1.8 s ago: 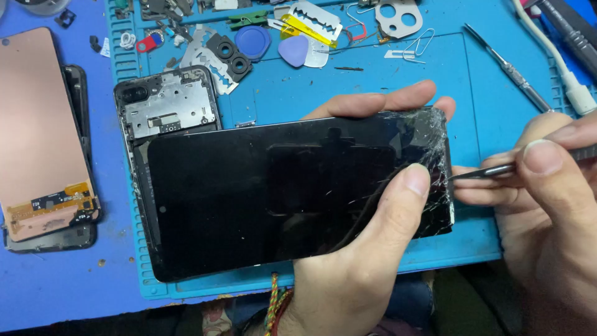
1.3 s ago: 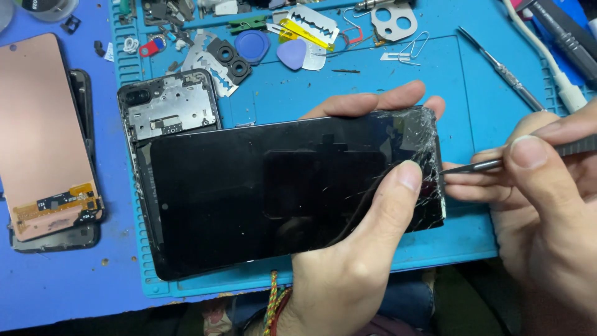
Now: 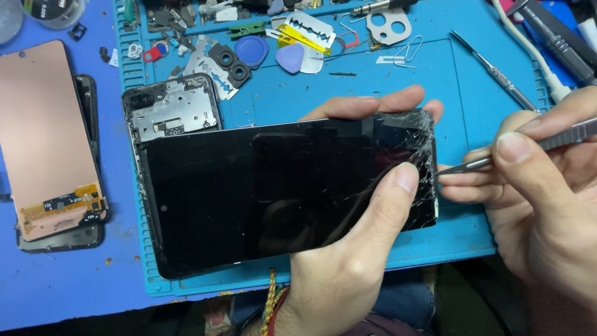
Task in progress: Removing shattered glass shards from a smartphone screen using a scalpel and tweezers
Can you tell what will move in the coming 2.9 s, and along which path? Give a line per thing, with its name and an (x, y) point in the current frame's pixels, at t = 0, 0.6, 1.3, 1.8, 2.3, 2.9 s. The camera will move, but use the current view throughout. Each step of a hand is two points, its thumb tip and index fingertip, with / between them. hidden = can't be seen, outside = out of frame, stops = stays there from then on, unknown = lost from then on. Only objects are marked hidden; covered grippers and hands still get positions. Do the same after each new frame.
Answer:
steel scalpel with ribbed handle: (530, 149) (531, 152) (534, 148) (534, 152) (531, 149) (542, 172)
left hand: (415, 173)/(386, 124) (411, 167)/(384, 117) (408, 165)/(378, 110) (410, 167)/(380, 116) (411, 167)/(378, 112) (395, 164)/(359, 111)
right hand: (508, 139)/(533, 121) (510, 144)/(526, 127) (518, 141)/(535, 122) (511, 141)/(534, 125) (508, 141)/(523, 132) (558, 162)/(570, 153)

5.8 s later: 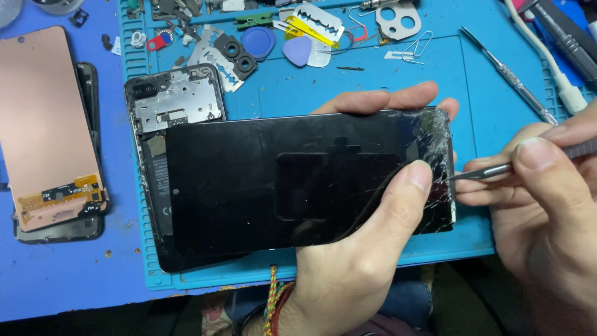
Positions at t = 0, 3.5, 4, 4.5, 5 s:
cracked black smartphone screen: hidden hidden (297, 192) (304, 182) (305, 180)
right hand: (530, 144)/(548, 127) (519, 140)/(539, 124) (522, 143)/(536, 125) (530, 136)/(546, 119) (523, 140)/(541, 122)

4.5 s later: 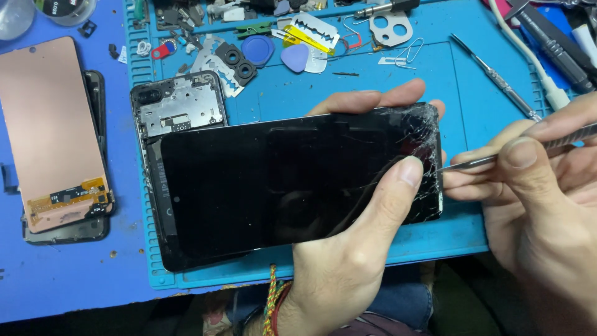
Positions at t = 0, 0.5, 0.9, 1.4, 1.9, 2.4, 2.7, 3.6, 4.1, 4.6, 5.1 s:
right hand: (520, 136)/(535, 119) (513, 139)/(530, 122) (508, 138)/(524, 124) (506, 135)/(521, 124) (503, 134)/(524, 124) (500, 142)/(515, 133) (508, 133)/(524, 124) (505, 138)/(522, 125) (512, 137)/(529, 123) (504, 139)/(524, 125) (502, 140)/(520, 128)

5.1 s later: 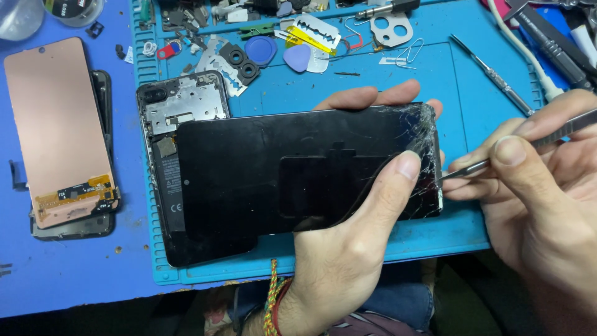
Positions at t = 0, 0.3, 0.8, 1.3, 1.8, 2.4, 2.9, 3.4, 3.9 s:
right hand: (502, 138)/(520, 126) (501, 134)/(520, 125) (499, 137)/(520, 127) (499, 141)/(513, 132) (511, 132)/(533, 119) (506, 140)/(527, 125) (507, 136)/(528, 120) (510, 138)/(530, 123) (516, 131)/(536, 119)

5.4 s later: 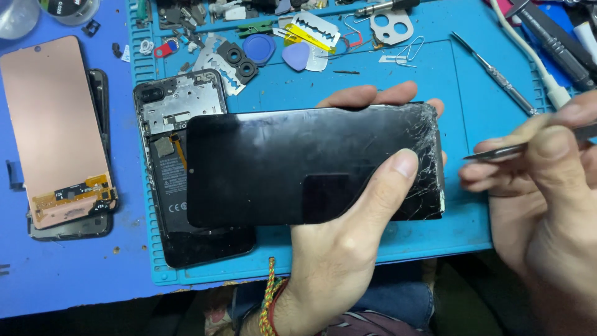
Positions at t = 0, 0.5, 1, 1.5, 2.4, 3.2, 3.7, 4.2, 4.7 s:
steel scalpel with ribbed handle: (550, 142) (560, 143) (561, 139) (539, 144) (534, 145) (533, 147) (536, 149) (538, 153) (541, 154)
right hand: (551, 128)/(554, 108) (560, 138)/(574, 119) (549, 136)/(578, 124) (516, 137)/(538, 123) (520, 134)/(540, 122) (513, 131)/(535, 124) (518, 131)/(545, 124) (518, 137)/(547, 128) (523, 138)/(549, 130)

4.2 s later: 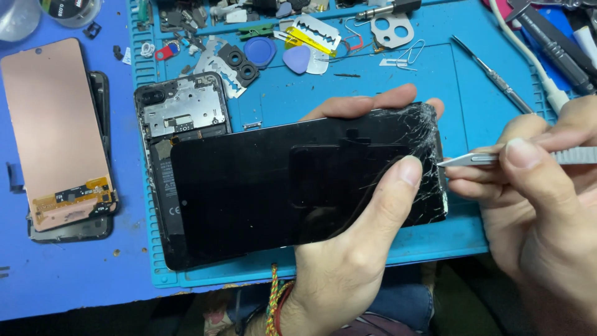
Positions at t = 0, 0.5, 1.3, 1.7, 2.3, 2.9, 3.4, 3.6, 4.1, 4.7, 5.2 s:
left hand: (413, 159)/(383, 110) (415, 162)/(379, 110) (415, 164)/(382, 108) (413, 164)/(382, 107) (417, 164)/(389, 112) (415, 166)/(388, 109) (420, 164)/(389, 113) (417, 164)/(389, 111) (415, 164)/(385, 110) (419, 163)/(390, 115) (418, 160)/(414, 117)

